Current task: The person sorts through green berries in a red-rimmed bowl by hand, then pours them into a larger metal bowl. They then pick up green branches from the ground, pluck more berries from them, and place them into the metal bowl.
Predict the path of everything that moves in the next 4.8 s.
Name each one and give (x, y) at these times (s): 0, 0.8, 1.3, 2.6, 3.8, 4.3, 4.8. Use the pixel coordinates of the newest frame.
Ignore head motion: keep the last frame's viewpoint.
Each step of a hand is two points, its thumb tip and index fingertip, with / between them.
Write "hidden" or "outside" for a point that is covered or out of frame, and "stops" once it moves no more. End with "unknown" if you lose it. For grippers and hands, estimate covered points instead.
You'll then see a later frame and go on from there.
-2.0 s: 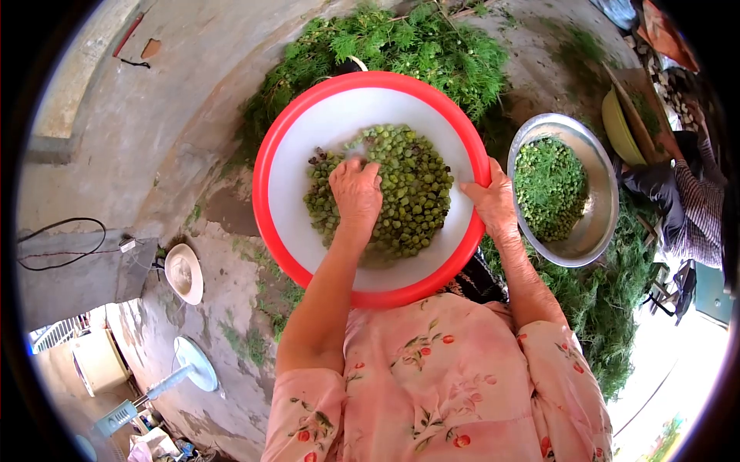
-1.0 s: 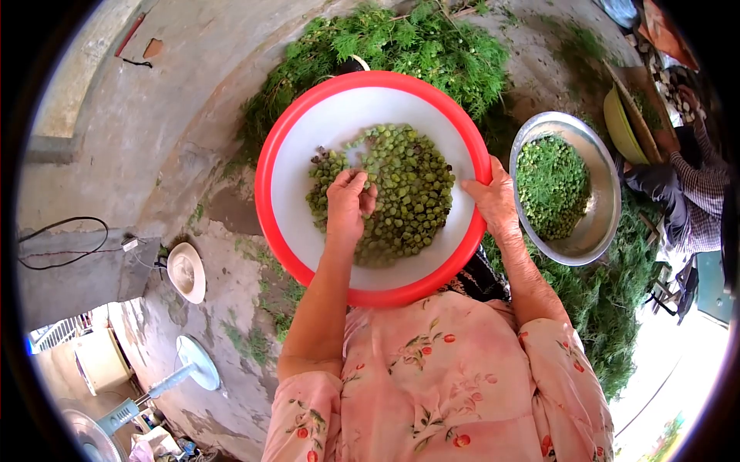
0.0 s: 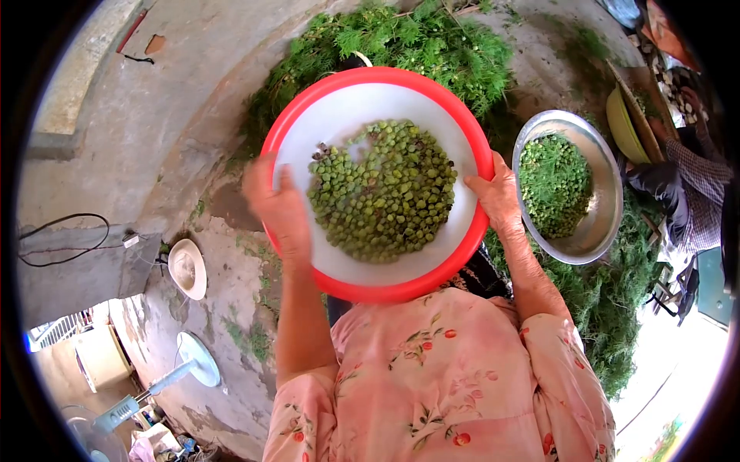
left hand: (286, 168)/(275, 154) (387, 164)/(386, 161) (372, 173)/(375, 170) (366, 187)/(367, 184) (376, 188)/(377, 192) (376, 185)/(379, 184) (219, 192)/(204, 186)

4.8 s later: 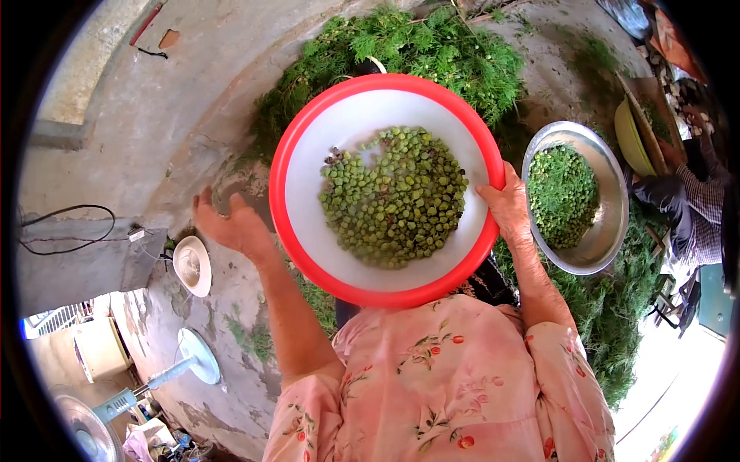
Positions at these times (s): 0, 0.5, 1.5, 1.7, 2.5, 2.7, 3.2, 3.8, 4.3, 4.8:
left hand: (233, 191)/(218, 184) (443, 196)/(442, 165) (373, 179)/(364, 157) (372, 171)/(364, 147) (382, 145)/(376, 141) (381, 141)/(378, 136) (378, 142)/(376, 141) (381, 184)/(381, 183) (391, 196)/(394, 197) (390, 198)/(395, 199)
right hand: (479, 184)/(485, 162) (483, 187)/(489, 164) (482, 185)/(485, 165) (479, 185)/(486, 162) (481, 188)/(489, 165) (482, 189)/(490, 164) (483, 189)/(491, 165) (481, 181)/(486, 161) (412, 193)/(401, 170) (426, 190)/(420, 175)

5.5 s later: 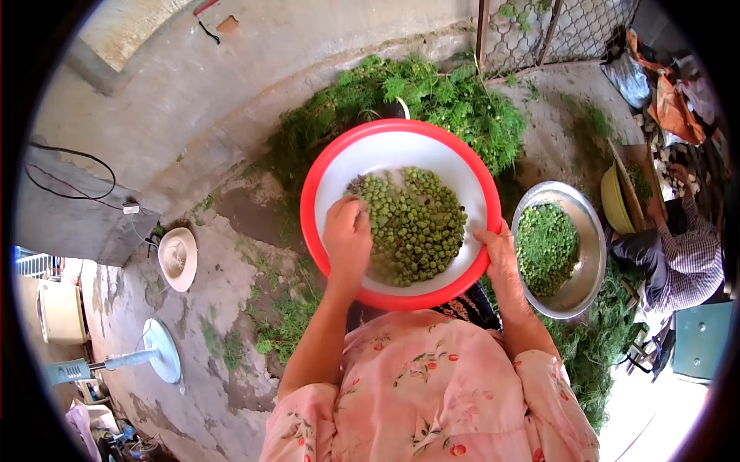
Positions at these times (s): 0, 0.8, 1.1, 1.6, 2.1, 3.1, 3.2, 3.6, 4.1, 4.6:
white plastic bowl with red rim: (400, 214) (418, 210) (423, 204) (424, 205) (425, 210) (420, 218) (427, 219) (424, 217) stops
pile of green berries: (408, 225) (409, 223) (419, 219) (425, 220) (431, 225) (416, 227) (424, 226) (413, 224) (414, 224) (437, 215)
left hand: (361, 213)/(359, 201) (350, 259)/(335, 234) (351, 257)/(334, 231) (337, 272)/(317, 233) (325, 270)/(311, 231) (327, 248)/(320, 206) (338, 243)/(334, 200) (340, 228)/(339, 190) (339, 201)/(321, 165) (375, 193)/(376, 160)
right hand: (476, 229)/(482, 213) (509, 232)/(511, 207) (518, 229)/(524, 203) (525, 229)/(528, 207) (534, 239)/(531, 217) (532, 247)/(543, 226) (520, 243)/(525, 225) (445, 226)/(435, 211) (450, 214)/(449, 206) (526, 198)/(526, 192)

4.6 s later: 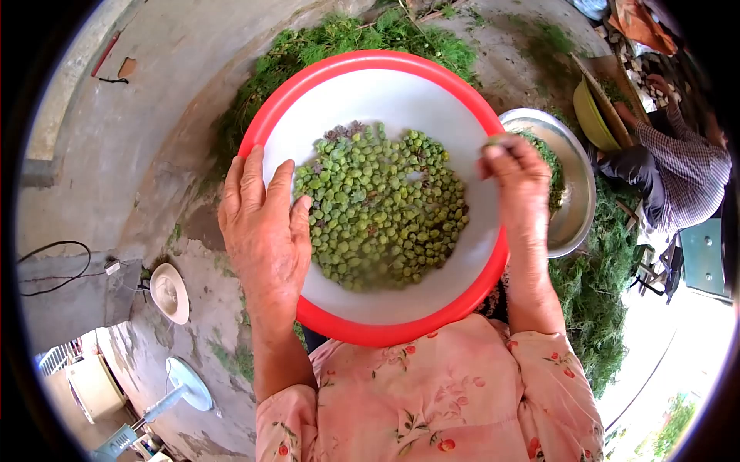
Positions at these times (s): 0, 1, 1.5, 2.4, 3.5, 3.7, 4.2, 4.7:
left hand: (299, 201)/(287, 165) (317, 206)/(302, 177) (322, 213)/(312, 184) (334, 227)/(335, 222) (346, 226)/(341, 219) (347, 226)/(342, 219) (372, 253)/(369, 226) (349, 243)/(347, 240)
right hand: (490, 150)/(488, 144) (386, 198)/(387, 191) (389, 205)/(387, 194) (378, 216)/(375, 199) (458, 218)/(463, 211) (449, 221)/(460, 215) (404, 245)/(400, 236) (396, 270)/(394, 262)

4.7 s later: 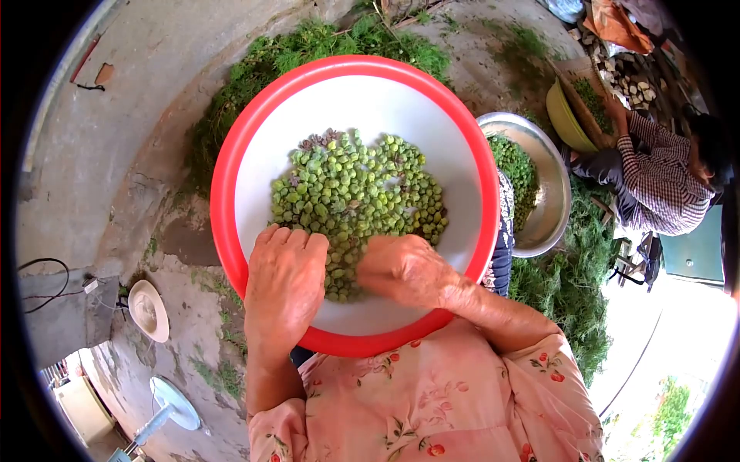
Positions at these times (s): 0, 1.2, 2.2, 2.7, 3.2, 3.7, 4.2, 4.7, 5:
pile of green berries: (357, 206) (354, 214) (357, 213) (355, 214) (358, 213) (361, 212) (356, 214) (354, 219) (363, 225)
left hand: (319, 258)/(317, 255) (318, 247)/(317, 235) (306, 249)/(316, 232) (319, 251)/(320, 237) unknown
right hand: (368, 283)/(366, 275) (444, 216)/(437, 214) (413, 277)/(409, 267) (413, 276)/(410, 266) unknown

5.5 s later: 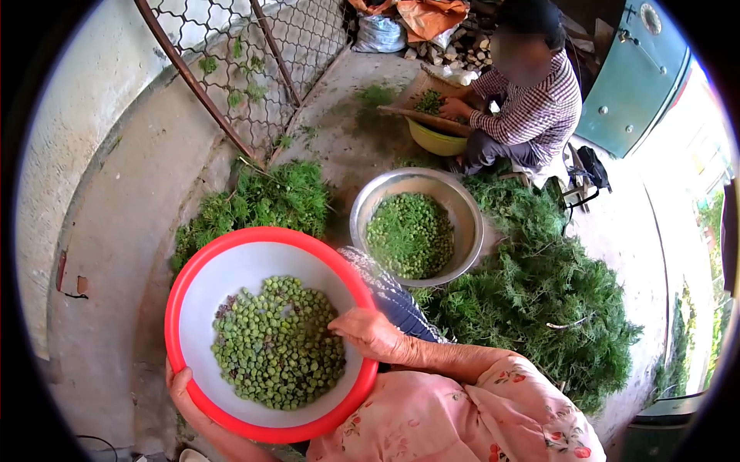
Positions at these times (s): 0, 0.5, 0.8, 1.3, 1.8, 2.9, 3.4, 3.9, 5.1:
pile of green berries: (279, 342) (283, 340) (280, 341) (278, 339) (241, 339) (248, 344) (251, 341) (262, 336) (249, 342)
left hand: (187, 370)/(180, 340) (187, 371)/(181, 345) (189, 377)/(182, 352) (195, 400)/(189, 375) (178, 389)/(159, 366) (174, 297)/(157, 272) (172, 298)/(155, 272) (172, 291)/(161, 270) (172, 288)/(159, 268)
right hand: (343, 331)/(333, 322) (354, 313)/(349, 293) (347, 307)/(342, 292) (339, 279)/(332, 261) (328, 278)/(317, 258) (302, 312)/(278, 304) (243, 337)/(221, 344) (248, 271)/(239, 260) (241, 348)/(234, 348)

